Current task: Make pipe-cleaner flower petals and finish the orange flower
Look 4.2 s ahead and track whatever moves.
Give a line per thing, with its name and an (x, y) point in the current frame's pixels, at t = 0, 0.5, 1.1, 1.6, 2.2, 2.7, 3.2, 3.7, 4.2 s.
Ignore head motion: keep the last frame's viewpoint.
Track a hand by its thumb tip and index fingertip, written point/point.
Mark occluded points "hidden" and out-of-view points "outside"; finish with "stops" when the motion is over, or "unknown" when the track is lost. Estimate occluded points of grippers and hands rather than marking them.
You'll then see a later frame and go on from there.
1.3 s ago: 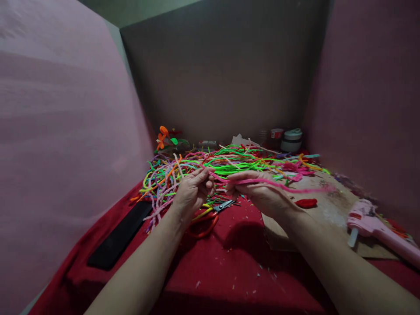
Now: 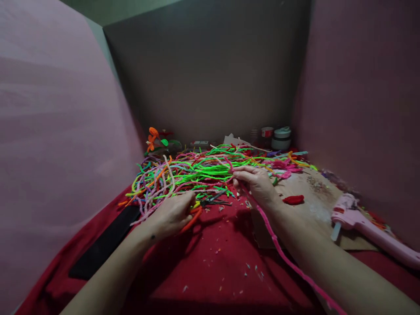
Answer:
pink pipe cleaner: (270, 233) (270, 237) (272, 238) (271, 241) (267, 239) (268, 237) (267, 240) (260, 250) (246, 235)
red and yellow handled scissors: (199, 208) (208, 187) (207, 189) (210, 194) (213, 195) (202, 187) (191, 183) (189, 185) (171, 177)
left hand: (195, 209)/(192, 209) (198, 195)/(197, 192) (197, 196)/(195, 194) (199, 202)/(200, 201) (202, 206)/(204, 202) (202, 200)/(201, 194) (211, 193)/(205, 189) (213, 193)/(199, 190) (194, 180)/(185, 182)
right hand: (235, 174)/(233, 173) (236, 176)/(232, 175) (233, 178)/(233, 178) (230, 179)/(233, 182) (229, 184)/(231, 184) (223, 183)/(223, 186) (213, 200)/(211, 209) (211, 204)/(211, 211) (212, 203)/(210, 208)

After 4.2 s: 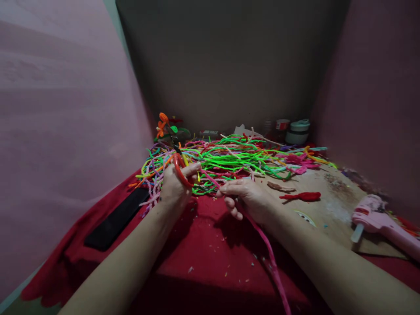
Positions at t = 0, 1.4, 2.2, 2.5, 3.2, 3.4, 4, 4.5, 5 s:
pink pipe cleaner: (256, 226) (220, 191) (223, 187) (232, 184) (245, 177) (245, 177) (246, 175) (247, 175) (247, 171)
red and yellow handled scissors: (182, 159) (194, 165) (192, 165) (185, 163) (217, 182) (218, 183) stops
left hand: (204, 165)/(194, 167) (218, 175)/(205, 177) (215, 173)/(206, 177) (203, 170)/(197, 168) (205, 188)/(206, 185) (205, 187)/(206, 186) (206, 190)/(207, 190) (205, 190)/(207, 190) (207, 193)/(210, 192)
right hand: (221, 190)/(219, 196) (217, 190)/(218, 195) (222, 187)/(221, 185) (229, 179)/(227, 177) (241, 170)/(242, 169) (241, 170)/(242, 168) (242, 170)/(242, 169) (243, 168)/(241, 171) (247, 168)/(240, 171)

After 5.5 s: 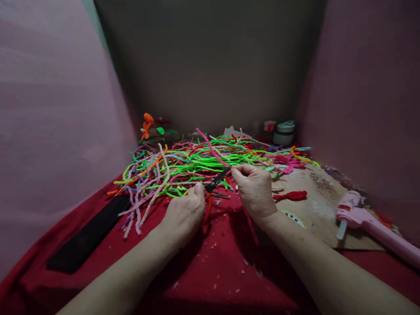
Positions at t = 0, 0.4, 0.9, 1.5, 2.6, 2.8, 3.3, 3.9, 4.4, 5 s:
pink pipe cleaner: (235, 173) (234, 173) (234, 174) (234, 175) (213, 197) (212, 197) (197, 188) (183, 182) (179, 179) (220, 174)
red and yellow handled scissors: (209, 190) (210, 191) (208, 189) (202, 181) (178, 172) (177, 172) (164, 168) (148, 163) (150, 164) (200, 184)
left hand: (197, 198)/(199, 196) (200, 200)/(202, 197) (199, 199)/(199, 196) (199, 195)/(196, 190) (202, 182)/(196, 179) (200, 181)/(194, 180) (188, 174)/(179, 171) (171, 167)/(164, 168) (171, 165)/(164, 165) (194, 191)/(194, 189)
right hand: (234, 170)/(228, 174) (232, 171)/(227, 175) (232, 171)/(228, 174) (230, 169)/(227, 171) (209, 191)/(209, 195) (209, 192)/(208, 195) (206, 202)/(202, 205) (209, 203)/(205, 207) (210, 205)/(210, 208) (222, 179)/(222, 179)

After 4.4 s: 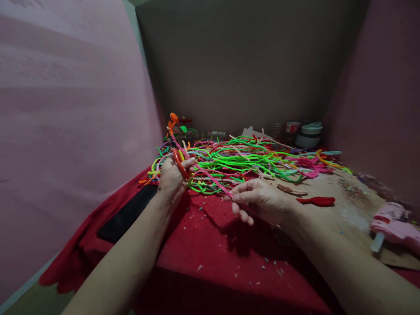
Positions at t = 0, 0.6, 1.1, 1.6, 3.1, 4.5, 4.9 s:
pink pipe cleaner: (205, 173) (243, 171) (245, 170) (245, 172) (244, 172) (244, 161) (241, 149)
red and yellow handled scissors: (179, 157) (221, 180) (221, 181) (220, 183) (215, 176) (228, 189) (226, 203)
left hand: (197, 160)/(190, 160) (215, 186)/(215, 184) (214, 188)/(215, 184) (214, 187)/(214, 184) (212, 182)/(210, 179) (219, 194)/(216, 195) (218, 207)/(214, 204)
right hand: (233, 199)/(233, 202) (244, 176)/(244, 176) (246, 178)/(247, 175) (250, 179)/(246, 174) (251, 179)/(248, 173) (248, 174)/(248, 171) (248, 173)/(250, 169)

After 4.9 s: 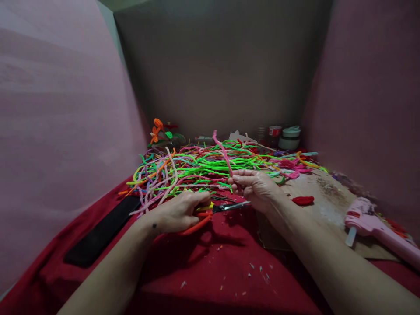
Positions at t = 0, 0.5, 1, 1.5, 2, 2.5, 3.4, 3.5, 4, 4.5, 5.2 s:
pink pipe cleaner: (224, 154) (218, 153) (182, 159) (172, 156) (184, 165) (200, 166) (220, 179) (221, 180) (225, 171) (225, 169) (219, 173)
left hand: (203, 216)/(199, 213) (205, 220)/(205, 217) (211, 179)/(211, 183) (205, 179)/(202, 184) (198, 173)/(198, 177) (190, 168)/(186, 171) (216, 173)/(213, 181) (217, 177)/(214, 185) (231, 173)/(229, 175) (236, 173)/(231, 178) (229, 176)/(225, 181)
right hand: (232, 178)/(234, 174) (233, 184)/(232, 169) (219, 200)/(217, 199) (218, 205)/(215, 202) (216, 203)/(221, 206) (235, 174)/(230, 163) (228, 173)/(226, 182) (228, 173)/(227, 178) (227, 173)/(226, 184) (226, 177)/(225, 186) (222, 188)/(218, 192)

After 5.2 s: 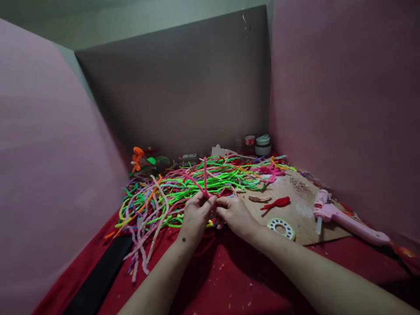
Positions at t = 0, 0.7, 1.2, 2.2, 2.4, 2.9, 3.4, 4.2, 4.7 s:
left hand: (218, 197)/(215, 202) (213, 193)/(208, 202) (216, 201)/(215, 204) (215, 197)/(211, 204) (212, 195)/(209, 202) (211, 195)/(209, 201) (209, 195)/(205, 200) (212, 195)/(211, 202) (217, 202)/(217, 201)
right hand: (214, 209)/(211, 214) (211, 210)/(215, 214) (214, 209)/(215, 214) (211, 209)/(213, 219) (214, 209)/(216, 220) (216, 205)/(213, 215) (214, 205)/(214, 212) (216, 205)/(216, 208) (218, 205)/(220, 208)

